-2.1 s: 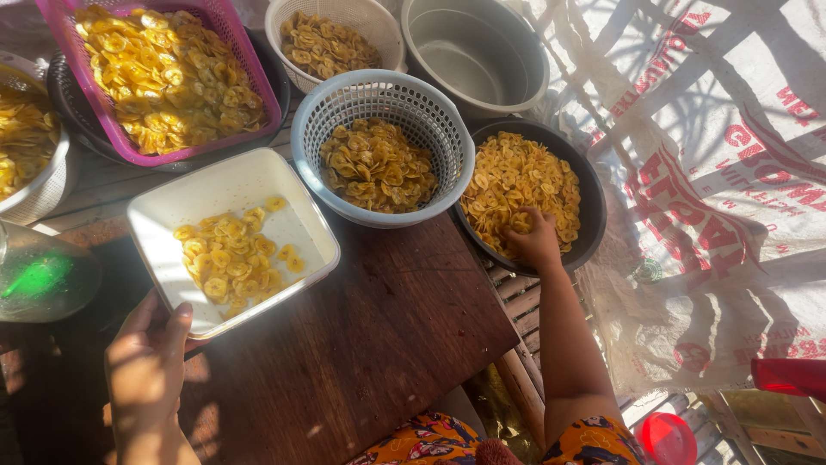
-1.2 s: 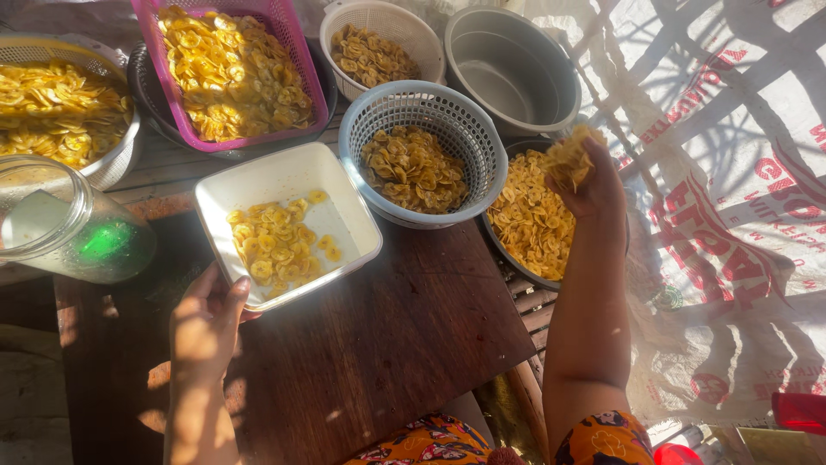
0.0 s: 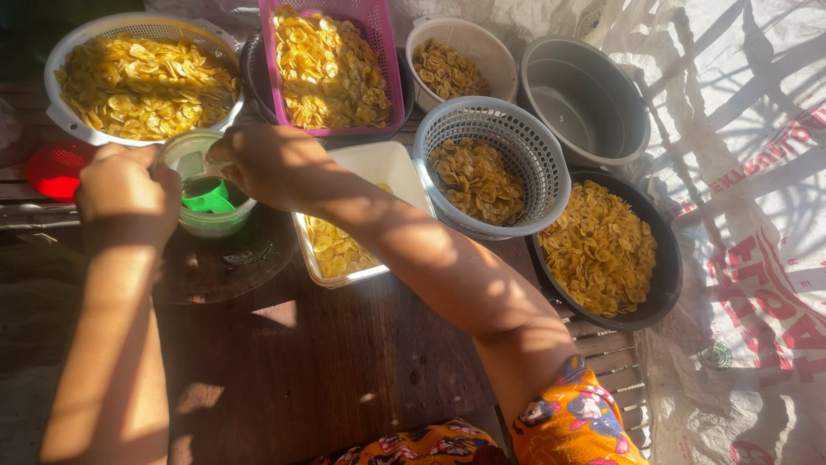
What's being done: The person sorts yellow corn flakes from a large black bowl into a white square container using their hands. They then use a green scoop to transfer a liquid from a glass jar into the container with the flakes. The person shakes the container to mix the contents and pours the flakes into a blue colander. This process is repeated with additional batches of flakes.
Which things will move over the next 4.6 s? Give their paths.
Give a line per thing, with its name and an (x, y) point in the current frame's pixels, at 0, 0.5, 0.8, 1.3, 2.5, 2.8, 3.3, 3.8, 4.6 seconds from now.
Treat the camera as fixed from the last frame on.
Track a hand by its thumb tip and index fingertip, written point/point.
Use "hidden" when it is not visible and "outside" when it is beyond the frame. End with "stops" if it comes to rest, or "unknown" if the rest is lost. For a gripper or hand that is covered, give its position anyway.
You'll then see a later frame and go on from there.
clear jar: (206, 185) (231, 205) (241, 206) (253, 197) (267, 196) (269, 201) (264, 202) (262, 200) (275, 201)
green plastic scoop: (206, 195) (211, 195) (231, 193) (260, 199) (335, 178) (311, 190) (278, 207) (346, 190) (282, 188)
left hand: (159, 172)/(156, 171) (204, 198)/(195, 170) (222, 197)/(213, 170) (223, 174)/(217, 160) (250, 166)/(238, 164) (264, 172)/(251, 176) (250, 172)/(238, 165) (239, 170)/(229, 166) (259, 175)/(252, 163)
right hand: (235, 175)/(227, 169) (242, 214)/(240, 210) (242, 205)/(261, 197) (279, 193)/(285, 204) (402, 183)/(397, 173) (294, 192)/(292, 187) (286, 205)/(288, 213) (413, 189)/(407, 195) (300, 188)/(288, 172)

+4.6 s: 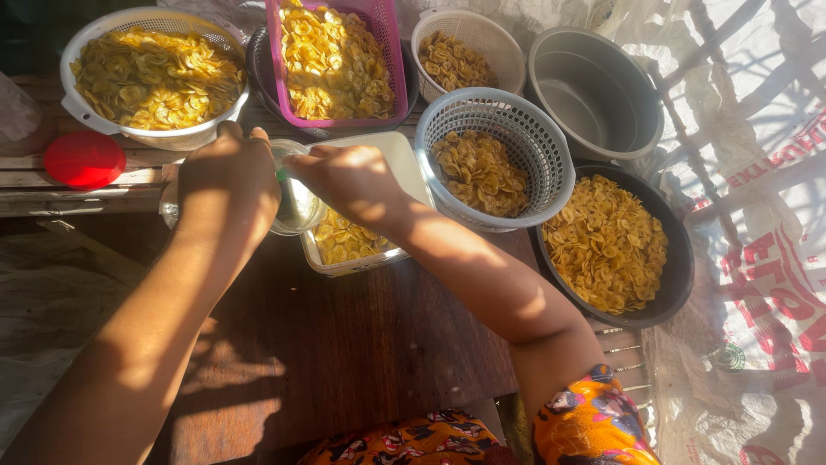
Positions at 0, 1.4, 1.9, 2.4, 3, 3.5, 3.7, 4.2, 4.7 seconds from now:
white square plastic container: (357, 220) (357, 220) (357, 220) (357, 220) (357, 220) (357, 220) (357, 220) (346, 212) (324, 190)
clear jar: (280, 190) (261, 194) (257, 198) (247, 206) (219, 203) (202, 189) (187, 180) (132, 196) (132, 196)
green plastic scoop: (283, 176) (367, 190) (240, 179) (246, 215) (339, 183) (160, 155) (131, 234) stops
left hand: (260, 162)/(253, 149) (228, 161)/(222, 151) (232, 168)/(226, 154) (236, 171)/(225, 166) (191, 166)/(181, 164) (163, 145)/(157, 134) (143, 137)/(130, 128) (294, 224)/(275, 211) (264, 222)/(270, 206)
right hand: (301, 175)/(288, 159) (418, 211)/(407, 200) (284, 185)/(276, 175) (267, 199)/(263, 203) (407, 186)/(399, 173) (255, 141)/(252, 125) (230, 153)/(226, 127) (412, 227)/(425, 202) (404, 210)/(408, 165)

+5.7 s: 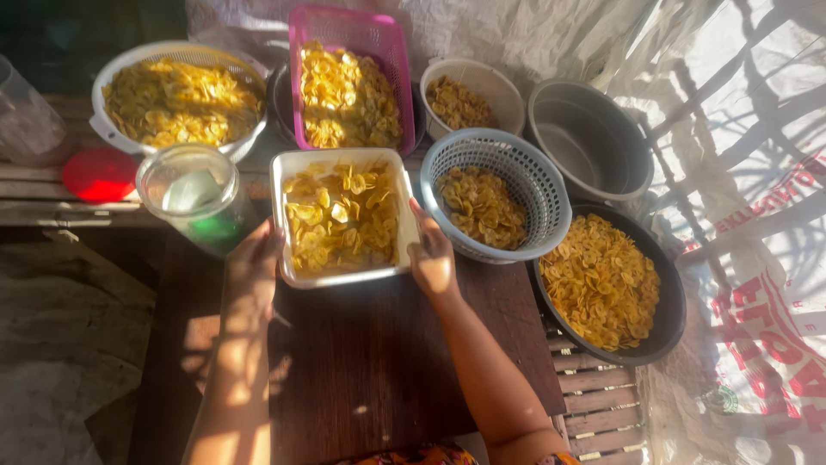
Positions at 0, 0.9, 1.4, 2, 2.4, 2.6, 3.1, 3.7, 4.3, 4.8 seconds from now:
left hand: (281, 235)/(284, 217) (281, 244)/(275, 220) (288, 243)/(283, 216) (293, 242)/(286, 219) (295, 255)/(288, 229) (292, 259)/(291, 241) (294, 254)/(290, 234) (289, 237)/(282, 211) (288, 249)/(287, 234) (288, 241)/(287, 219)
right hand: (413, 249)/(411, 202) (419, 251)/(421, 204) (423, 247)/(425, 200) (425, 253)/(430, 210) (425, 256)/(429, 215) (426, 254)/(424, 212) (429, 250)/(425, 209) (427, 254)/(433, 212) (421, 243)/(418, 204) (423, 238)/(423, 196)

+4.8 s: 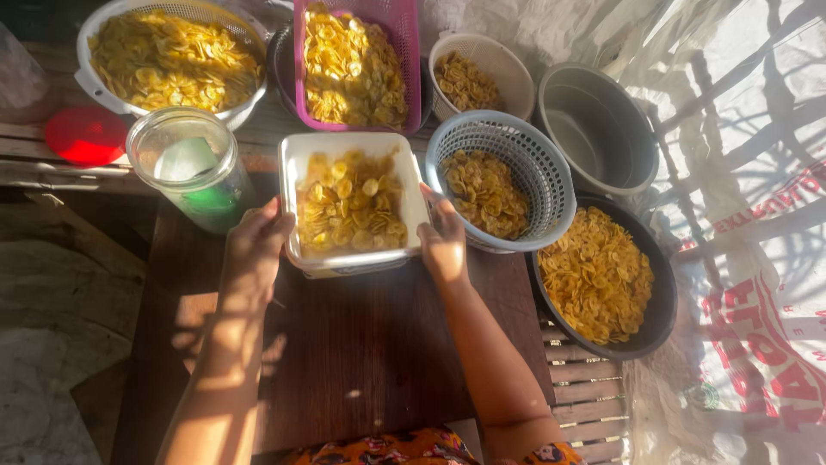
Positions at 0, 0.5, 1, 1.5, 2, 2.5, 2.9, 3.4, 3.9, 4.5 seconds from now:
left hand: (287, 236)/(286, 214) (284, 238)/(285, 225) (289, 243)/(287, 229) (292, 245)/(288, 227) (285, 251)/(284, 235) (288, 252)/(285, 233) (289, 235)/(285, 215) (288, 226)/(284, 205) (289, 224)/(285, 205) (288, 223)/(281, 197)

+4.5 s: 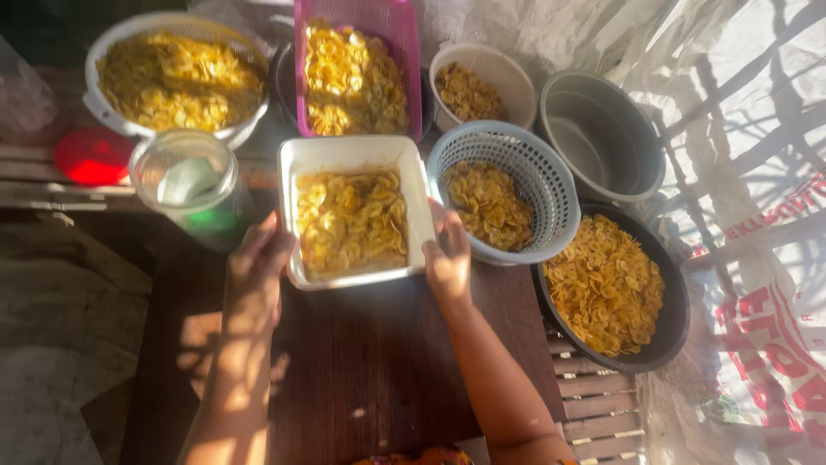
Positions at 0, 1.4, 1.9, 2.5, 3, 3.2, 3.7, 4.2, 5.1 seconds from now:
white square plastic container: (355, 212) (352, 233) (350, 238) (356, 225) (356, 220) (356, 214) (354, 199) (356, 190) (357, 179)
left hand: (289, 246)/(283, 219) (290, 259)/(290, 238) (289, 266)/(288, 243) (292, 258)/(285, 231) (292, 249)/(284, 221) (292, 249)/(286, 225) (293, 235)/(286, 211) (294, 220)/(291, 195) (294, 208)/(284, 187)
right hand: (431, 250)/(433, 214) (419, 260)/(419, 220) (419, 256)/(418, 219) (435, 264)/(442, 223) (436, 259)/(437, 217) (430, 241)/(427, 202) (425, 230)/(431, 189) (427, 227)/(431, 186) (427, 209)/(425, 169)

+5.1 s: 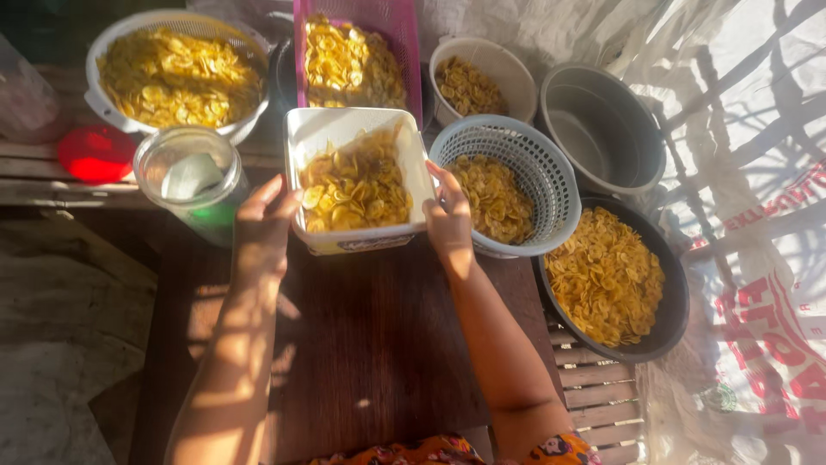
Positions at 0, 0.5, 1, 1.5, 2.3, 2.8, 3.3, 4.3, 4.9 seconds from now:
white square plastic container: (359, 180) (363, 175) (361, 180) (364, 184) (361, 185) (362, 191) (361, 186) (358, 195) (357, 203)
left hand: (297, 209)/(288, 188) (303, 204)/(289, 185) (304, 213)/(293, 191) (305, 224)/(297, 197) (301, 218)/(288, 193) (301, 222)/(293, 197) (299, 218)/(292, 191) (295, 228)/(288, 202) (299, 230)/(293, 206)
right hand: (428, 208)/(426, 169) (437, 210)/(435, 166) (429, 213)/(426, 165) (432, 220)/(431, 172) (434, 217)/(435, 173) (434, 232)/(438, 182) (437, 225)/(438, 177) (434, 239)/(440, 193) (428, 239)/(426, 196)

